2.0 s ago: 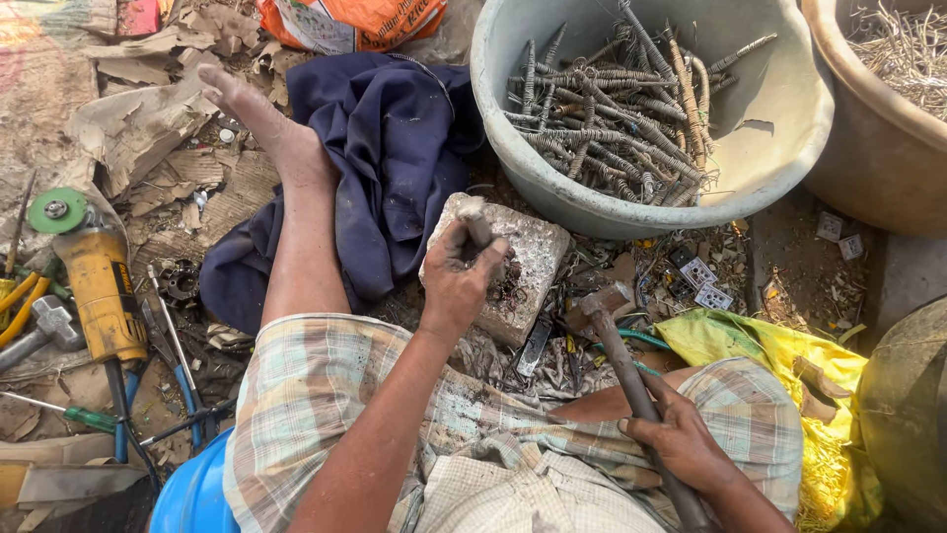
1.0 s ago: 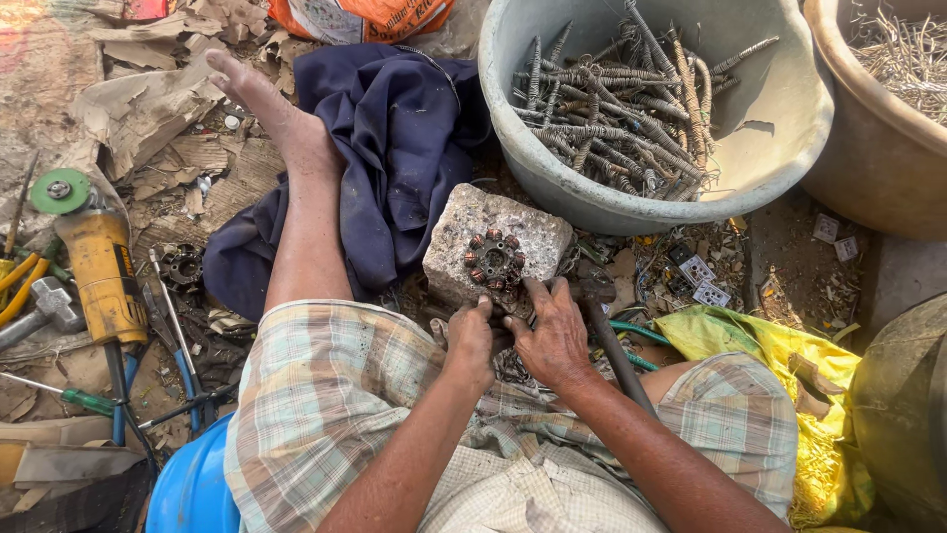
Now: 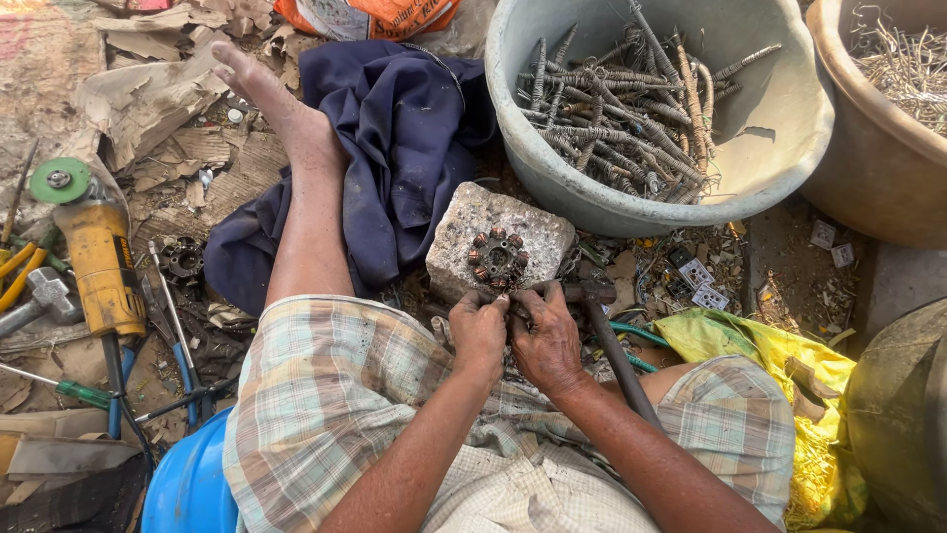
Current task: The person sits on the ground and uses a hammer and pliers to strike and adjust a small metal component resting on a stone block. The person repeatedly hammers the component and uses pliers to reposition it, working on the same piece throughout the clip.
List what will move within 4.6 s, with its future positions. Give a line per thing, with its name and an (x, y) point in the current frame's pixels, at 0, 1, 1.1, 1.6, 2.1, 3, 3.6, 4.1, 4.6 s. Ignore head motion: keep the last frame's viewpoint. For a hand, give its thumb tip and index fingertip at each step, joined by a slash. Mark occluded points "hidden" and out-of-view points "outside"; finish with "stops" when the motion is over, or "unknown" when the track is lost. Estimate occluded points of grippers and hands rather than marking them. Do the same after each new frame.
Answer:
round stator with copper coils: (497, 258) (497, 258) (497, 258) (497, 258) (497, 258) (497, 258) (509, 264) (511, 247) (516, 247)
left hand: (506, 297)/(508, 301) (516, 296)/(503, 305) (517, 298)/(501, 303) (518, 297)/(511, 292) (523, 295)/(520, 295) (525, 295)/(526, 297) (503, 302)/(521, 236) (519, 273)/(511, 226) (534, 269)/(507, 223)
right hand: (517, 315)/(516, 293) (541, 286)/(543, 284) (541, 284)/(546, 282) (538, 281)/(535, 275) (541, 282)/(543, 279) (533, 287)/(532, 282) (543, 281)/(538, 275) (548, 266)/(544, 264) (554, 273)/(550, 270)

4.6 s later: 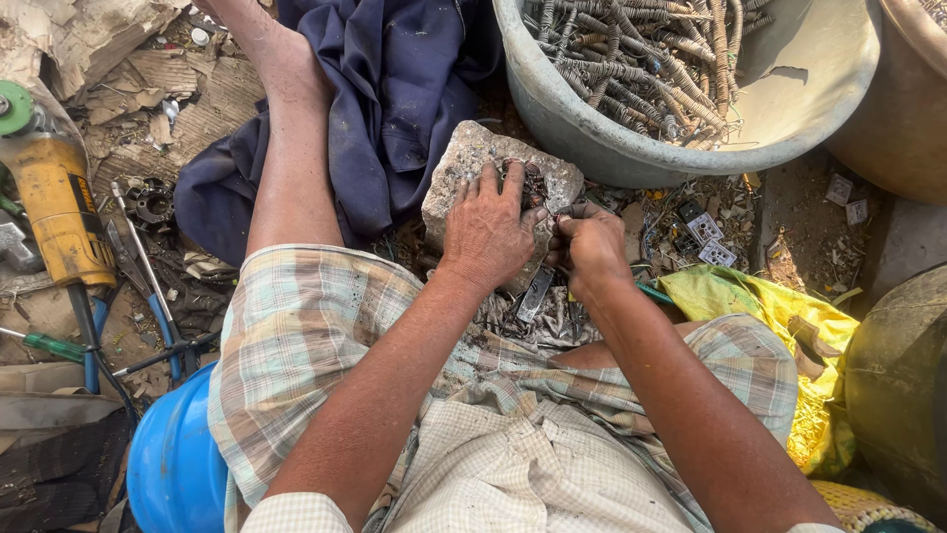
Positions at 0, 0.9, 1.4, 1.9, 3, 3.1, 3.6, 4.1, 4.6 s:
round stator with copper coils: (524, 187) (511, 175) (516, 190) (514, 200) (510, 203) (507, 201) (530, 209) (524, 203) (539, 211)
left hand: (542, 212)/(514, 160) (521, 187)/(495, 150) (524, 224)/(519, 169) (522, 238)/(530, 185) (547, 235)/(548, 222) (545, 232)/(547, 220) (537, 196)/(531, 193) (520, 192)/(513, 191) (537, 209)/(528, 212)
right hand: (562, 217)/(559, 215) (539, 192)/(536, 194) (557, 218)/(559, 223) (571, 219)/(578, 222) (574, 240)/(561, 235) (577, 240)/(566, 233) (576, 237)/(569, 224) (536, 218)/(541, 200) (537, 224)/(543, 201)

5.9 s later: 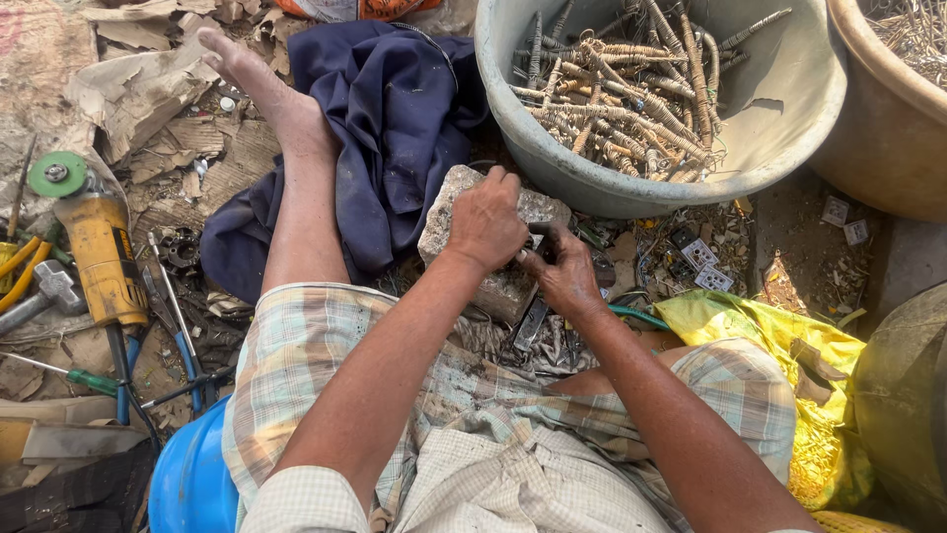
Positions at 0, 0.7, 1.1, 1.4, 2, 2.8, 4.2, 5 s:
round stator with copper coils: (530, 243) (526, 229) (542, 233) (514, 236) (499, 266) (438, 373) (468, 366) (454, 361)
left hand: (510, 226)/(511, 220) (511, 223)/(511, 210) (545, 233)/(532, 232) (530, 233)/(510, 223) (458, 251)/(494, 262) (416, 339)/(438, 331) (448, 329)/(471, 332) (443, 325)/(467, 334)
right hand: (518, 252)/(528, 233) (524, 245)/(535, 220) (530, 237)/(531, 228) (530, 234)/(539, 238) (521, 259)/(525, 271) (469, 378)/(486, 378) (490, 362)/(497, 361) (576, 367)/(572, 372)

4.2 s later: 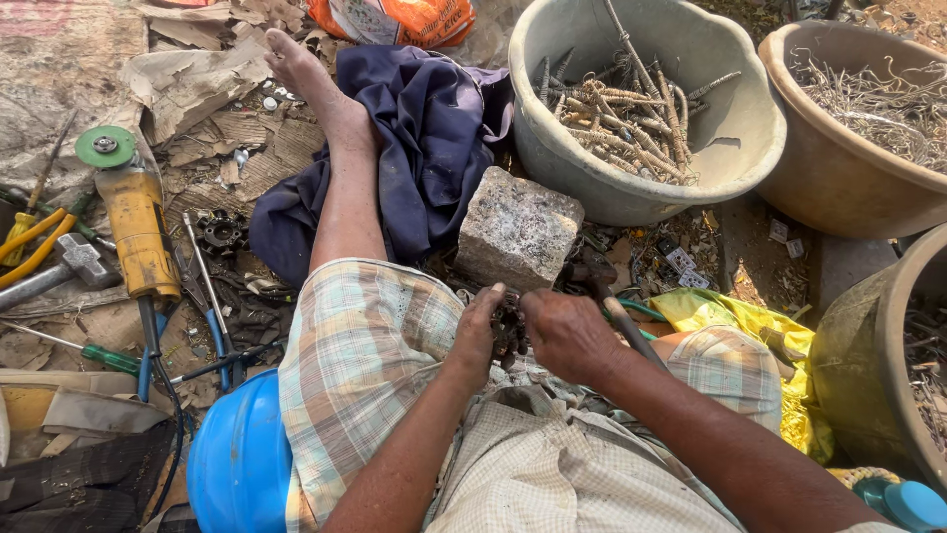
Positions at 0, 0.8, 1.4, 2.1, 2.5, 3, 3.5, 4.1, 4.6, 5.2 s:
round stator with copper coils: (507, 326) (494, 321) (482, 305) (483, 299) (475, 288) (482, 281) (489, 282) (488, 284) (510, 293) (534, 300)
short dark wire piece: hidden (629, 296) outside hidden hidden hidden hidden hidden hidden hidden
left hand: (490, 288)/(506, 297) (485, 285)/(506, 296) (464, 270)/(493, 276) (453, 273)/(489, 270) (447, 260)/(481, 255) (455, 256)/(486, 253) (461, 256)/(491, 253) (458, 261)/(490, 257) (485, 264)/(516, 265) (519, 271)/(551, 270)
right hand: (531, 320)/(536, 320) (613, 320)/(607, 329) outside outside (813, 524)/(826, 527) (558, 326)/(546, 313) (560, 332)/(547, 321) (574, 326)/(570, 322) (646, 312)/(643, 317) (621, 310)/(619, 309)

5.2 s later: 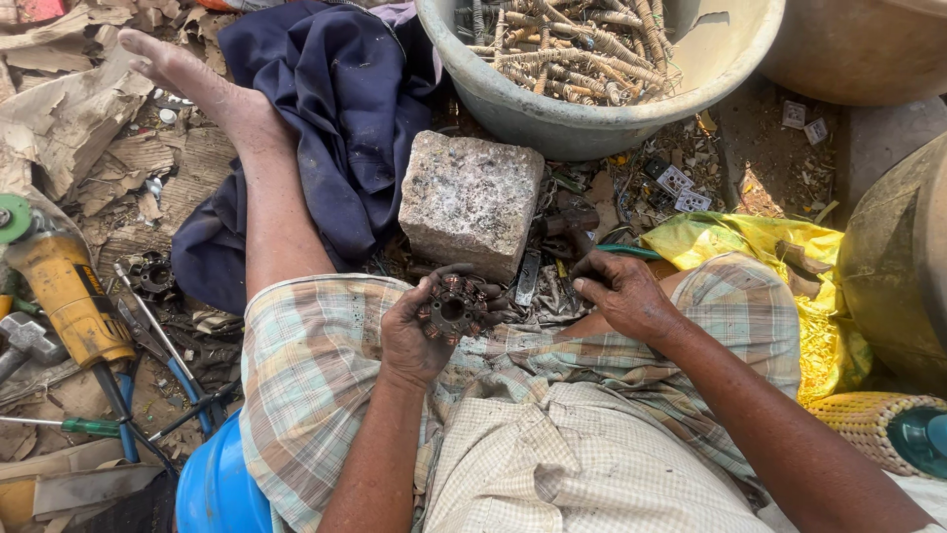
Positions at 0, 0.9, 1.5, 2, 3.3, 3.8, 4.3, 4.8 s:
round stator with copper coils: (453, 308) (467, 327) (463, 333) (436, 322) (443, 326) stops
left hand: (426, 278)/(470, 263) (435, 278)/(470, 292) (424, 289)/(465, 303) (419, 283)/(433, 296) (426, 285)/(437, 294) (431, 292)/(447, 298) (435, 296)/(449, 306) (429, 288)/(440, 296)
right hand: (575, 283)/(575, 280) (486, 330)/(487, 314) (463, 360)/(460, 331) (578, 275)/(577, 257) (669, 349)/(665, 352) outside outside (736, 419)/(738, 403)

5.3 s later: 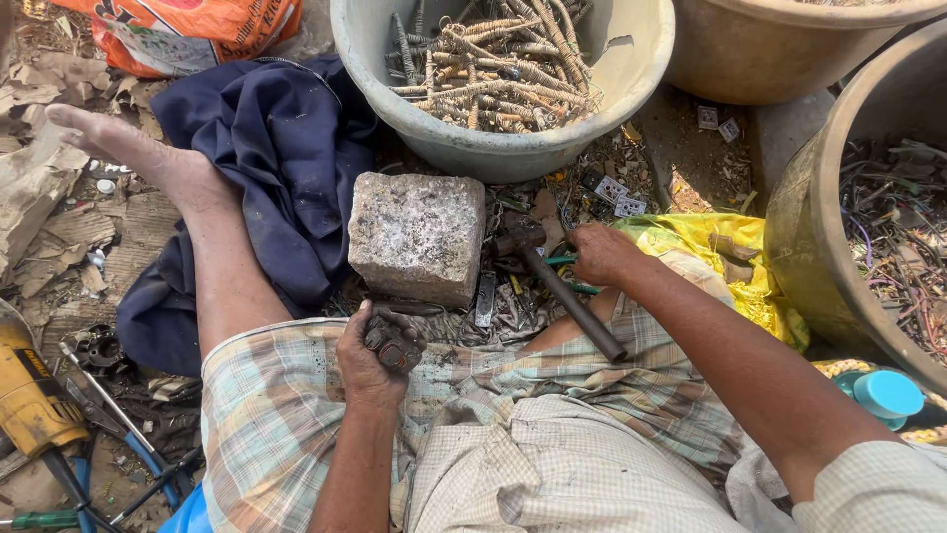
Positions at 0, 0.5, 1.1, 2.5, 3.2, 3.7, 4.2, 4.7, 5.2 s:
round stator with copper coils: (394, 342) (442, 269) (408, 309) (421, 336) (388, 337) (389, 339) (389, 341) (384, 340) (379, 336)
small dark pliers: hidden hidden hidden hidden (451, 357) (454, 357) (448, 367) (436, 364) (414, 366)
left hand: (360, 303)/(382, 312) (406, 218)/(429, 234) (361, 257)/(397, 263) (379, 306)/(403, 295) (353, 303)/(376, 307) (355, 306)/(378, 309) (366, 307)/(382, 313) (361, 306)/(375, 313) (346, 309)/(357, 318)
right hand: (581, 266)/(577, 249) (583, 241)/(586, 233) (582, 246)/(576, 237) (454, 354)/(435, 311) (457, 373)/(444, 345) (462, 378)/(453, 348) (447, 388)/(442, 363) (435, 381)/(432, 360) (409, 379)/(412, 357)

